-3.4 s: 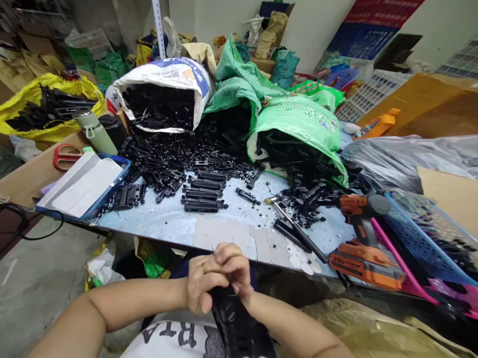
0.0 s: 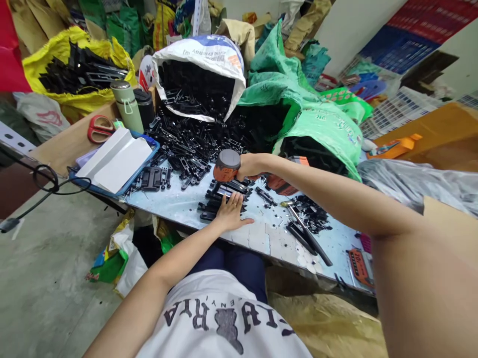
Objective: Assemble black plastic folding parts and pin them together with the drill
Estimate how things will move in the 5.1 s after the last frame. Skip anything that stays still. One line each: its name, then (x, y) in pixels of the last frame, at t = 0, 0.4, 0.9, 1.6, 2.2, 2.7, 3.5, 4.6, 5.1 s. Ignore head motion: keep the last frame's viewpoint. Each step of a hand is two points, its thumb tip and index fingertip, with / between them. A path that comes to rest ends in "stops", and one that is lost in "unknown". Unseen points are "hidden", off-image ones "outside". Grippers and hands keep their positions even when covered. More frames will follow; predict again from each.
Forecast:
orange and black cordless drill: (254, 172) (252, 181) (244, 193) (297, 173) (292, 176) (290, 186) (285, 203) (364, 248) (364, 249)
left hand: (254, 219)/(242, 196) (253, 219)/(242, 196) (254, 220)/(243, 196) (245, 190)/(241, 177) (242, 185)/(241, 175) (246, 205)/(239, 191) (236, 224)/(236, 202) (238, 223)/(238, 217) (207, 215)/(206, 213)
right hand: (241, 180)/(240, 179) (240, 193)/(241, 191) (231, 207)/(231, 202) (276, 175)/(278, 174) (279, 181)/(280, 181) (276, 194)/(279, 192) (273, 214)/(273, 212) (360, 229)/(370, 233) (307, 198)/(308, 194)

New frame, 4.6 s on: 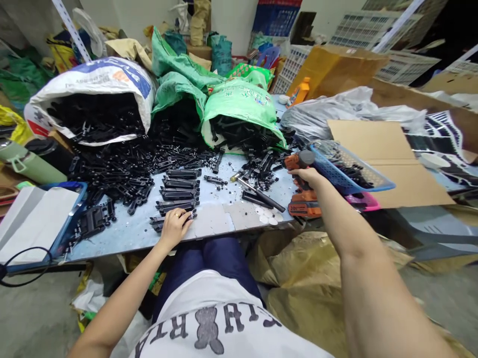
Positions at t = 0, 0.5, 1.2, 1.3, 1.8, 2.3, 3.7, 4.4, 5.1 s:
bunch of assembled black folding parts: (178, 197) (178, 197) (177, 211) (171, 231) (128, 285) hidden hidden hidden hidden
black plastic channel body: hidden hidden hidden hidden hidden hidden (178, 220) (177, 217) (202, 209)
ribbed black plastic piece: hidden hidden hidden hidden hidden hidden (186, 135) (219, 172) (233, 167)
left hand: (190, 220)/(190, 214) (158, 229)/(158, 227) (168, 245)/(172, 245) (161, 248)/(165, 243) (122, 296)/(142, 290) (104, 309)/(106, 311) (172, 219)/(176, 227) (182, 219)/(184, 211) (190, 205)/(188, 193)
right hand: (286, 173)/(293, 172) (233, 169)/(234, 165) (172, 201)/(171, 185) (170, 221)/(171, 205) (130, 290)/(131, 255) (136, 296)/(140, 278) (193, 142)/(191, 140) (217, 175)/(215, 166) (196, 196)/(188, 189)

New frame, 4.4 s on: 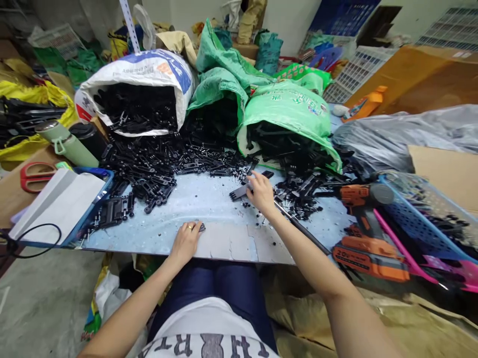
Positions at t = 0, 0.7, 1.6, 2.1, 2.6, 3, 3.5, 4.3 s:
black plastic channel body: (194, 229) (227, 231) (219, 221) (211, 217) (212, 227) (203, 233) (204, 233) (207, 237)
ribbed black plastic piece: (249, 186) (267, 183) stops
black forked plastic arm: hidden hidden hidden hidden hidden (244, 198) (225, 213) (239, 248)
left hand: (199, 232)/(202, 223) (214, 225)/(214, 209) (212, 231)/(213, 212) (206, 223)/(207, 209) (218, 229)/(226, 226) (219, 239)/(221, 228) (222, 237)/(223, 229) (231, 254)/(228, 234)
right hand: (247, 190)/(246, 178) (223, 217)/(214, 203) (218, 234)/(219, 207) (214, 228)/(211, 206) (249, 168)/(256, 163) (251, 190)/(251, 199) (220, 211)/(226, 209) (236, 252)/(241, 247)

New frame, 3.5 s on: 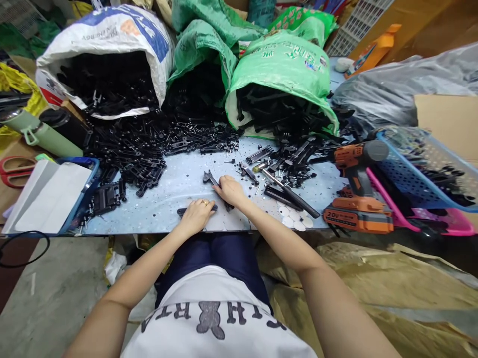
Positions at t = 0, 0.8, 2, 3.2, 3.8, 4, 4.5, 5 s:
black plastic channel body: (197, 210) (200, 213) (213, 209) (213, 210) (215, 211) (217, 211) (226, 274) (199, 179)
black forked plastic arm: (217, 189) (231, 219) (244, 220) (244, 220) (239, 215) (240, 214) (249, 294) hidden
left hand: (214, 212)/(215, 204) (223, 225)/(219, 208) (222, 171)/(224, 168) (197, 212)/(203, 205) (223, 221)/(226, 206) (225, 222)/(227, 209) (206, 259)/(218, 264) (216, 185)/(210, 170)
right hand: (211, 187)/(217, 185) (228, 223)/(234, 218) (243, 159)/(241, 159) (235, 209)/(231, 209) (234, 223)/(231, 207) (235, 224)/(230, 210) (245, 256)/(238, 268) (223, 129)/(228, 130)

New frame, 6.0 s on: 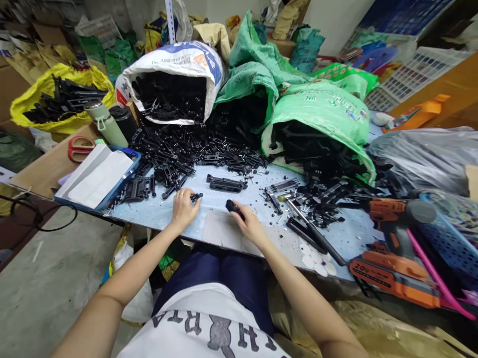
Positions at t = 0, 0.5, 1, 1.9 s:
black plastic channel body: (237, 211) (238, 209) (239, 211) (224, 223)
thin black plastic link: (194, 198) (227, 209) hidden hidden
left hand: (200, 198)/(196, 194) (231, 212)/(235, 202) (232, 213)/(237, 204) (233, 228)/(237, 220)
right hand: (231, 212)/(230, 201) (241, 217)/(238, 200) (237, 222)/(238, 203) (326, 200)/(327, 195)

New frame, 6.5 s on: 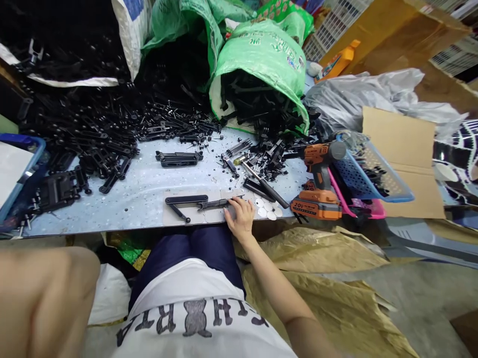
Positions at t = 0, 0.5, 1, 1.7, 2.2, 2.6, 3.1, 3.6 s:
right hand: (228, 209)/(230, 201) (214, 144)/(212, 143) (220, 156)/(222, 155) (207, 202)/(202, 201) (209, 207)/(204, 197) (208, 209)/(204, 195) (210, 210)/(204, 199) (193, 213)/(188, 197)

